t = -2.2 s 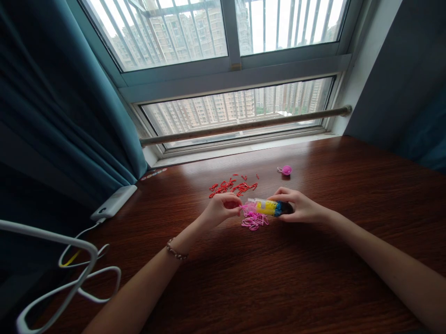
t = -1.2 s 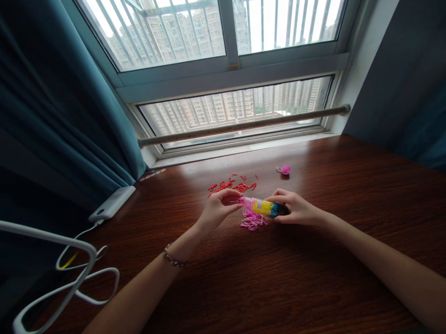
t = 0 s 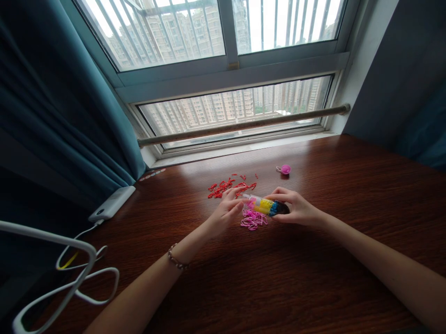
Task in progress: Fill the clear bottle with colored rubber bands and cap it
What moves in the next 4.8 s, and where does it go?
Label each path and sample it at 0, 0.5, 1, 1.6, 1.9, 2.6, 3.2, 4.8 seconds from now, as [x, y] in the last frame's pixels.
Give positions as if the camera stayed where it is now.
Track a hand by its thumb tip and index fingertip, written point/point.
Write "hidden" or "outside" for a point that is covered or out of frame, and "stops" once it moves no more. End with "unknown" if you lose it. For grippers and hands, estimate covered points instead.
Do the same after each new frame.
clear plastic bottle: [266, 206] [266, 200] [268, 198] [269, 197] [273, 199] [268, 210] [267, 209] [265, 210]
pink rubber bands: [254, 219] [254, 219] [254, 219] [248, 214] [241, 204] [247, 210] [247, 207] [251, 225]
left hand: [244, 204]/[253, 203] [235, 193]/[242, 194] [248, 224]/[254, 214] [244, 214]/[244, 215] [242, 205]/[242, 206] [246, 210]/[246, 209] [245, 207]/[245, 205] [243, 205]/[244, 190]
right hand: [274, 219]/[264, 202] [275, 213]/[266, 199] [275, 210]/[268, 195] [277, 209]/[269, 195] [283, 210]/[273, 197] [279, 221]/[266, 205] [277, 222]/[266, 206] [273, 222]/[263, 207]

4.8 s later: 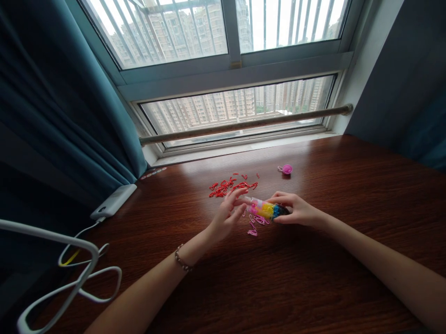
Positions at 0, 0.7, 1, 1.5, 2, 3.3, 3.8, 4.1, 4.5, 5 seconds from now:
clear plastic bottle: [267, 210] [255, 206] [232, 191] [227, 201] [229, 204] [237, 208] [236, 210] [235, 208] [220, 195] [223, 197]
pink rubber bands: [256, 221] [256, 221] [256, 221] [256, 212] [261, 194] [251, 203] [247, 207] [247, 204] [252, 227] [251, 208]
left hand: [245, 204]/[246, 189] [256, 215]/[256, 202] [237, 202]/[232, 191] [229, 209]/[226, 197] [231, 211]/[230, 198] [237, 217]/[237, 203] [234, 216]/[235, 204] [236, 216]/[234, 203] [224, 204]/[218, 194] [227, 205]/[221, 194]
right hand: [276, 222]/[265, 207] [267, 223]/[259, 205] [265, 220]/[261, 210] [257, 213]/[253, 213] [258, 200]/[256, 200] [257, 205]/[255, 203] [250, 211]/[243, 213] [254, 203]/[248, 210] [250, 220]/[242, 218] [254, 220]/[251, 220]

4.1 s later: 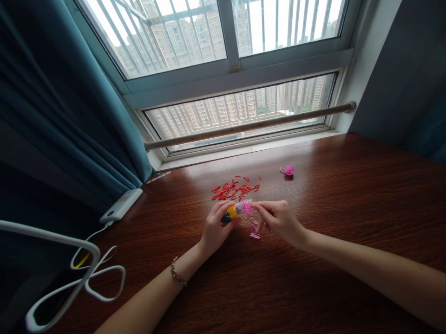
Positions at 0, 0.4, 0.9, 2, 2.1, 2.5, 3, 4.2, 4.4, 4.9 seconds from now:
clear plastic bottle: [236, 211] [221, 198] [224, 200] [231, 203] [231, 204] [232, 205] [234, 207] [241, 213] [240, 210] [230, 202]
pink rubber bands: [247, 207] [253, 230] [252, 210] [263, 221] [263, 223] [263, 222] [263, 215] [255, 209] [252, 206] [267, 219]
left hand: [238, 218]/[236, 205] [226, 207]/[220, 197] [228, 208]/[222, 197] [233, 213]/[228, 200] [233, 213]/[228, 200] [233, 213]/[229, 200] [235, 215]/[233, 202] [241, 222]/[240, 207] [240, 221]/[238, 206] [232, 212]/[227, 200]
right hand: [254, 206]/[248, 213] [251, 223]/[243, 220] [256, 223]/[253, 223] [263, 210]/[263, 215] [259, 220]/[258, 214] [262, 223]/[261, 225] [265, 218]/[266, 222] [257, 207]/[260, 207] [259, 205]/[260, 202] [261, 202]/[257, 201]

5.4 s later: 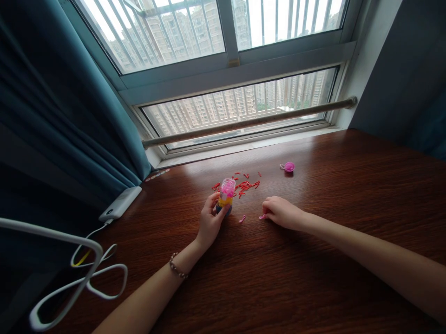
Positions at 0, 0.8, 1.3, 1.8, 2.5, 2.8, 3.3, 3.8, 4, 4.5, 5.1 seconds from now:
clear plastic bottle: [226, 196] [230, 199] [240, 210] [240, 212] [238, 210] [239, 209] [261, 186] [294, 167] stops
pink rubber bands: [264, 216] [246, 217] [251, 206] [244, 211] [245, 206] [245, 205] [265, 179] [296, 161] [299, 160] stops
left hand: [228, 206]/[223, 195] [232, 208]/[226, 197] [240, 218]/[238, 204] [240, 220]/[239, 207] [240, 221]/[237, 206] [240, 221]/[237, 206] [244, 225]/[240, 201] [243, 222]/[243, 204] stops
right hand: [264, 215]/[266, 217] [250, 216]/[250, 220] [256, 202]/[254, 206] [246, 227]/[242, 213] [251, 212]/[249, 208] [252, 211]/[254, 196] [262, 186]/[266, 172] [290, 160]/[297, 153] [294, 159]/[302, 153] [293, 163]/[300, 156] [291, 165]/[302, 155]

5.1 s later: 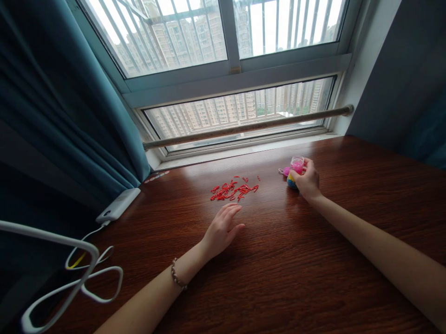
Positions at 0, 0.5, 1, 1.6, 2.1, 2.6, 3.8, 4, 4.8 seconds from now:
red rubber bands: [234, 190] [234, 190] [235, 189] [238, 191] [235, 200] [236, 201] [246, 214] [245, 214] [244, 218]
left hand: [241, 226]/[243, 209] [224, 204]/[216, 192] [234, 191]/[237, 184] [235, 191]/[238, 186] [216, 181]/[227, 187] [220, 182]/[226, 186] [232, 194]/[244, 199] [225, 191]/[236, 199] [230, 194]/[237, 203]
right hand: [289, 170]/[300, 160] [271, 190]/[266, 183] [238, 184]/[240, 175] [240, 173]/[234, 183] [234, 182]/[233, 181] [234, 181]/[233, 188] [252, 194]/[246, 201] [248, 200]/[244, 208] [251, 196]/[247, 206]

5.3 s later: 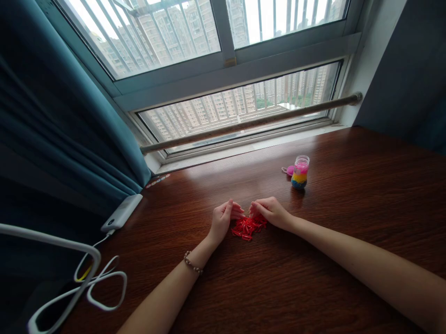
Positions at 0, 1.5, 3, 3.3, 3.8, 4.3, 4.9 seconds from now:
clear plastic bottle: [300, 173] [300, 173] [298, 176] [290, 187] [284, 195] [279, 201] [279, 201]
pink rubber bands: [301, 168] [301, 168] [300, 170] [292, 181] [284, 189] [277, 196] [277, 197]
left hand: [233, 200]/[240, 208] [236, 207]/[242, 213] [240, 232]/[241, 228] [238, 226]/[238, 227] [234, 223]/[234, 220] [238, 226]/[241, 224] [240, 240]/[243, 219]
right hand: [253, 204]/[251, 214] [260, 199]/[257, 210] [291, 189]/[299, 177] [285, 202]/[291, 187] [282, 209]/[285, 194] [281, 214]/[280, 199] [281, 215]/[280, 200]

